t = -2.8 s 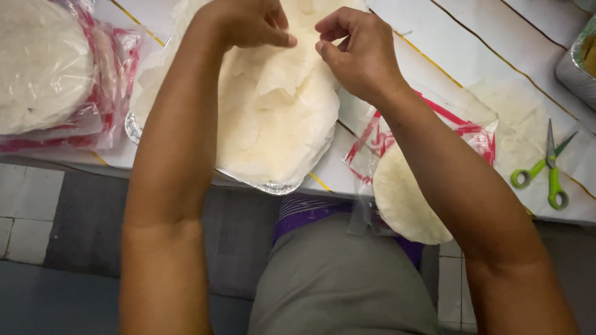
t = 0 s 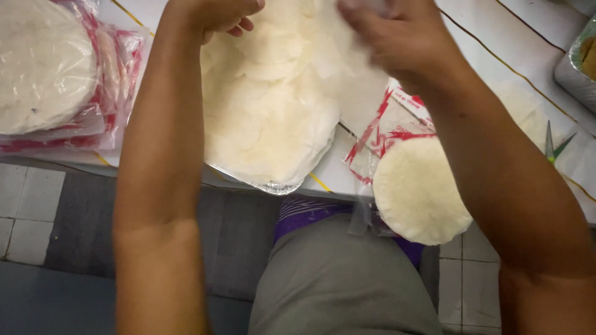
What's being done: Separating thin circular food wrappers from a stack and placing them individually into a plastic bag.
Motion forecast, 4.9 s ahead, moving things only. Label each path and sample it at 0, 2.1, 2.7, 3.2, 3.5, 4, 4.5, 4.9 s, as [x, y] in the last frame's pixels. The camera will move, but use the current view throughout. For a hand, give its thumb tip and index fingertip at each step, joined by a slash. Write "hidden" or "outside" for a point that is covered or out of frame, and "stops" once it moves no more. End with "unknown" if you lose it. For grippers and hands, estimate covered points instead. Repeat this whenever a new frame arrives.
thin translucent round wrapper: [349, 63] [290, 36] [290, 35] [290, 35] hidden hidden hidden hidden
left hand: [258, 2]/[254, 6] [249, 9]/[234, 29] outside/[227, 9] outside outside/[189, 1] outside/[201, 2] [208, 5]/outside [208, 17]/outside
right hand: outside [326, 5]/[328, 11] [342, 8]/[348, 3] [342, 10]/outside [347, 16]/[356, 2] [347, 25]/[350, 4] [335, 24]/[322, 0] [336, 27]/[342, 5]

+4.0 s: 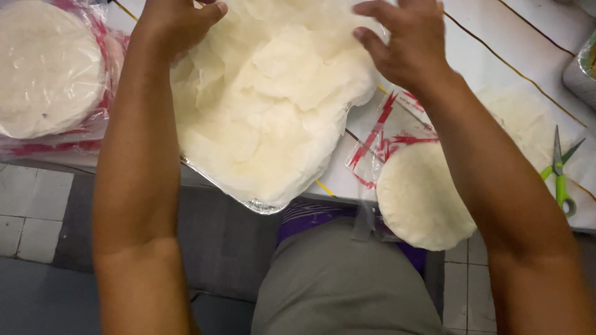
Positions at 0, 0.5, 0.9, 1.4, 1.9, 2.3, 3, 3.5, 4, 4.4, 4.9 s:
clear plastic bag with red border: [421, 186] [421, 186] [421, 186] [421, 186] [421, 186] [421, 186] [427, 181] [429, 183] stops
left hand: [221, 5]/[210, 8] [217, 12]/outside [217, 25]/outside [230, 71]/[209, 17] [265, 169]/[256, 150] [355, 238]/[353, 224] [389, 246]/[392, 231] [384, 245]/[388, 229] [385, 229]/[390, 214] [393, 224]/[397, 211] [402, 232]/[406, 216]
right hand: [355, 31]/[357, 10] [342, 29]/[330, 6] [343, 32]/[349, 10] [381, 35]/outside [441, 144]/[481, 89] [424, 234]/[461, 201] [417, 243]/[449, 216] [424, 243]/[445, 218] [426, 244]/[449, 219] [434, 242]/[463, 219] [422, 244]/[450, 218]

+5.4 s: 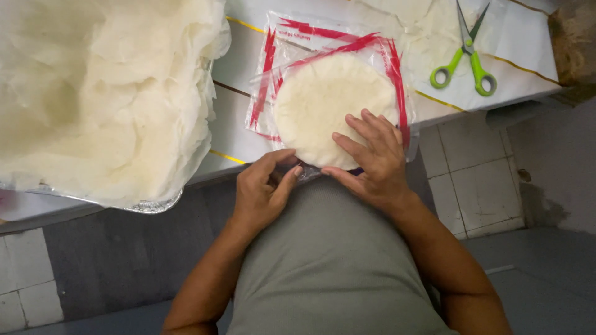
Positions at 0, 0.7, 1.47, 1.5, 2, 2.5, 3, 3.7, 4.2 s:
left hand: [298, 169]/[293, 151] [309, 179]/[311, 165] [301, 155]/[305, 145] [302, 153]/[304, 144] [305, 157]/[296, 146] [306, 160]/[295, 143] [311, 156]/[305, 134] [307, 153]/[297, 137] [307, 151]/[298, 134]
right hand: [321, 168]/[333, 136] [324, 167]/[331, 149] [341, 157]/[342, 149] [339, 159]/[341, 151] [333, 167]/[339, 156] [333, 166]/[341, 151] [320, 160]/[325, 141] [318, 160]/[322, 139] [315, 152]/[314, 136]

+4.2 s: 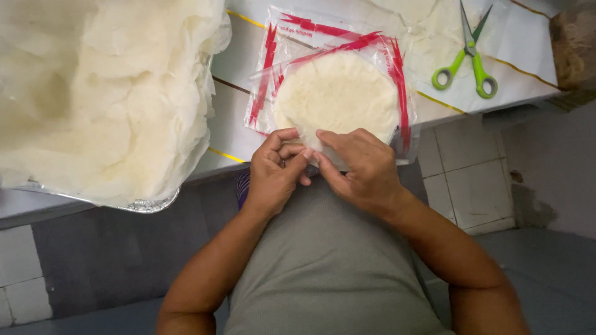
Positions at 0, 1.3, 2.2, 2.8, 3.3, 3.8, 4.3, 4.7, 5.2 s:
left hand: [308, 151]/[300, 133] [308, 153]/[295, 130] [308, 147]/[291, 130] [307, 148]/[288, 128] [326, 168]/[325, 156] [319, 147]/[324, 147] [316, 153]/[320, 153] [316, 158]/[316, 158] [316, 157]/[315, 157]
right hand: [318, 153]/[318, 136] [321, 146]/[318, 136] [322, 138]/[320, 137] [330, 127]/[332, 128] [332, 126]/[333, 128] [345, 146]/[343, 119] [330, 135]/[328, 125] [331, 130]/[333, 132] [324, 132]/[327, 133]

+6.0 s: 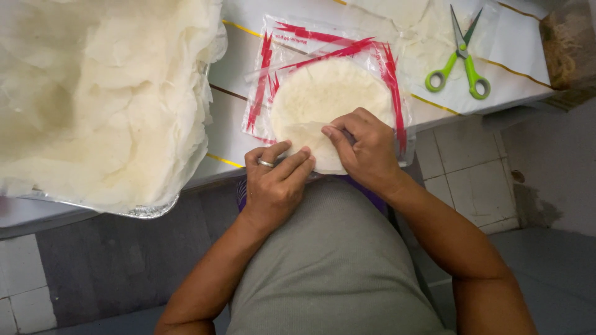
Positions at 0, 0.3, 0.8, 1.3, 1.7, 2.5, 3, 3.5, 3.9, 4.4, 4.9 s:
stack of round wrappers: [332, 116] [332, 116] [332, 116] [335, 116] [330, 113] [321, 99] stops
clear plastic bag with red border: [332, 110] [332, 110] [332, 110] [332, 110] [331, 106] [322, 96] stops
thin translucent round wrapper: [332, 110] [331, 110] [333, 109] [337, 110] [333, 107] [324, 91] [322, 91] [323, 90] [324, 89] [325, 88] [329, 86]
left hand: [310, 161]/[311, 161] [313, 162]/[313, 162] [323, 151]/[327, 128] [320, 144]/[324, 141] [322, 146]/[325, 140] [336, 127]/[332, 127] [333, 124]/[330, 125] [340, 127]/[334, 115] [339, 119]/[333, 120] [349, 124]/[343, 114] [350, 110]/[345, 116]
right hand: [326, 125]/[330, 129] [326, 131]/[329, 133] [334, 155]/[338, 131] [360, 168]/[381, 142] [387, 130]/[382, 127] [371, 136]/[374, 134] [340, 158]/[346, 141] [336, 162]/[346, 139] [338, 164]/[350, 140] [341, 160]/[356, 132] [343, 157]/[358, 134]

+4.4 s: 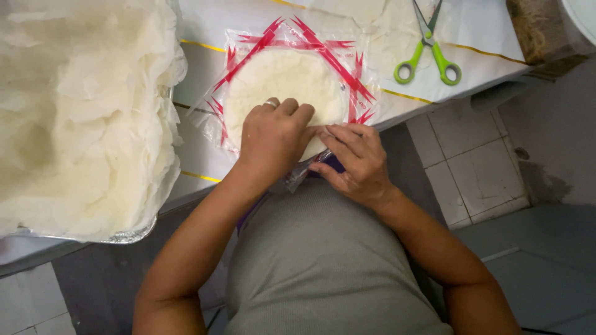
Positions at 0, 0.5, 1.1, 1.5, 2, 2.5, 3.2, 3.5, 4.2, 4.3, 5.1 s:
left hand: [315, 126]/[307, 117] [313, 113]/[310, 119] [306, 105]/[298, 106] [302, 102]/[296, 106] [298, 96]/[293, 102] [308, 112]/[302, 107] [293, 96]/[288, 98] [291, 96]/[288, 99] [294, 92]/[290, 95] [293, 90]/[288, 95] [290, 90]/[281, 97]
right hand: [309, 164]/[320, 135] [312, 160]/[323, 135] [311, 158]/[322, 134] [309, 157]/[321, 134] [302, 156]/[311, 128] [294, 161]/[297, 133] [294, 160]/[299, 134] [294, 160]/[299, 134] [298, 157]/[304, 123] [299, 159]/[304, 123] [294, 157]/[298, 123]

